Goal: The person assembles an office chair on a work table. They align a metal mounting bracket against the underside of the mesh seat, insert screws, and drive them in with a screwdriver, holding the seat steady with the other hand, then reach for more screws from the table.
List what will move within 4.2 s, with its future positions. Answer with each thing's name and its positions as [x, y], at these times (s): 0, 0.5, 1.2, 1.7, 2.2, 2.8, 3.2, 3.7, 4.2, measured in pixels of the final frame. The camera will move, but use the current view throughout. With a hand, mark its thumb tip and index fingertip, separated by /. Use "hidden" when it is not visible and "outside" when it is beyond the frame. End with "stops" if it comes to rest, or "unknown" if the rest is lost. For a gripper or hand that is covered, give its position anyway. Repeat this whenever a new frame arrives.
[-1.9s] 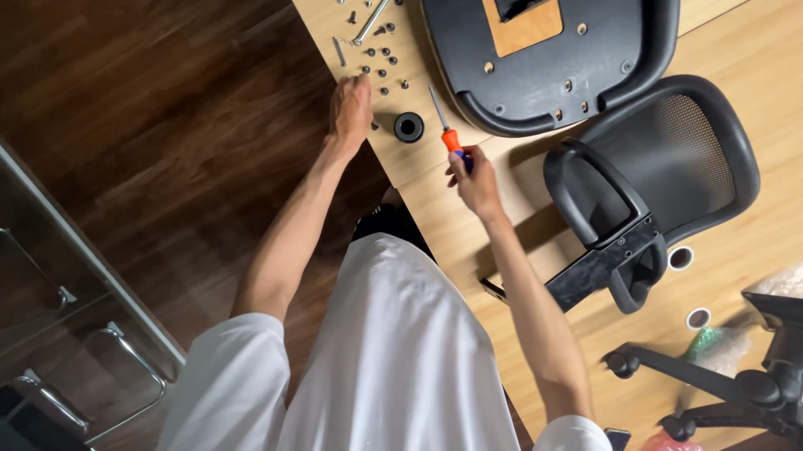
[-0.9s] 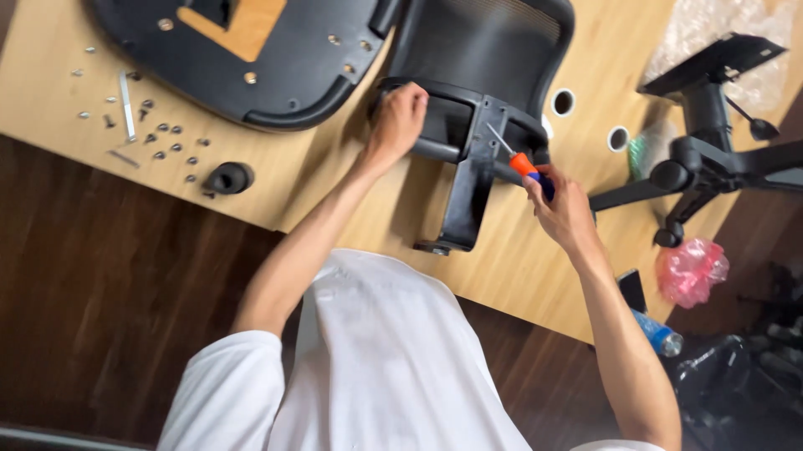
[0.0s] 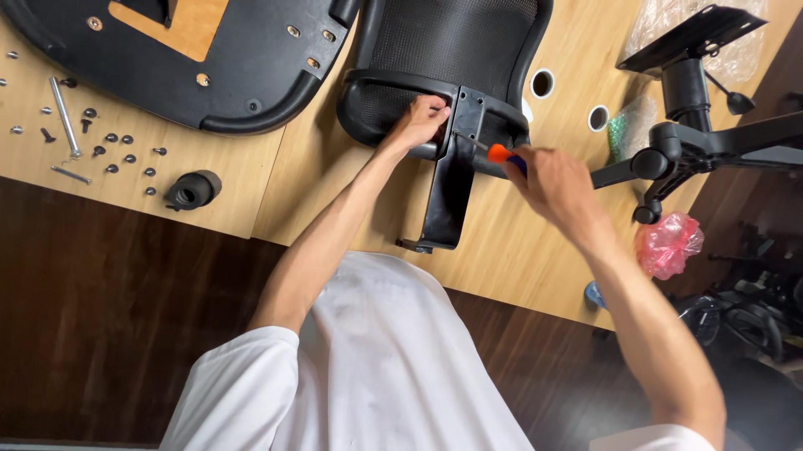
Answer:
orange and blue screwdriver: [497, 153] [490, 134] [492, 136] [483, 140] [493, 137] stops
left hand: [449, 108]/[445, 107] [456, 106]/[454, 111] [457, 107]/[458, 107] [459, 109]/[450, 121] [463, 119]/[458, 115] [469, 123]/[464, 102] stops
right hand: [506, 164]/[515, 155] [502, 129]/[523, 139] [527, 152]/[522, 125] [514, 154]/[503, 126] [526, 152]/[512, 119] [528, 143]/[526, 119] [516, 145]/[521, 120] [521, 145]/[527, 125] [517, 146]/[520, 120]

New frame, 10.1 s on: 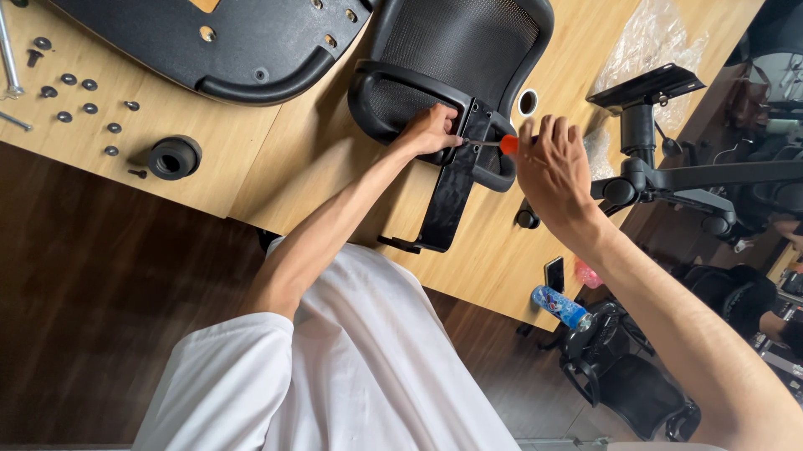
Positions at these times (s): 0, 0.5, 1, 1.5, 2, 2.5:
orange and blue screwdriver: [508, 145] [511, 146] [511, 148] [522, 150] [467, 114] [264, 104]
left hand: [460, 143]/[451, 135] [459, 144]/[452, 136] [461, 143]/[455, 117] [467, 149]/[467, 134] [393, 92]/[396, 83] [39, 88]/[30, 77]
right hand: [528, 155]/[532, 128] [530, 155]/[537, 138] [547, 163]/[544, 142] [556, 163]/[552, 141] [479, 135]/[493, 113] [273, 129]/[286, 111]

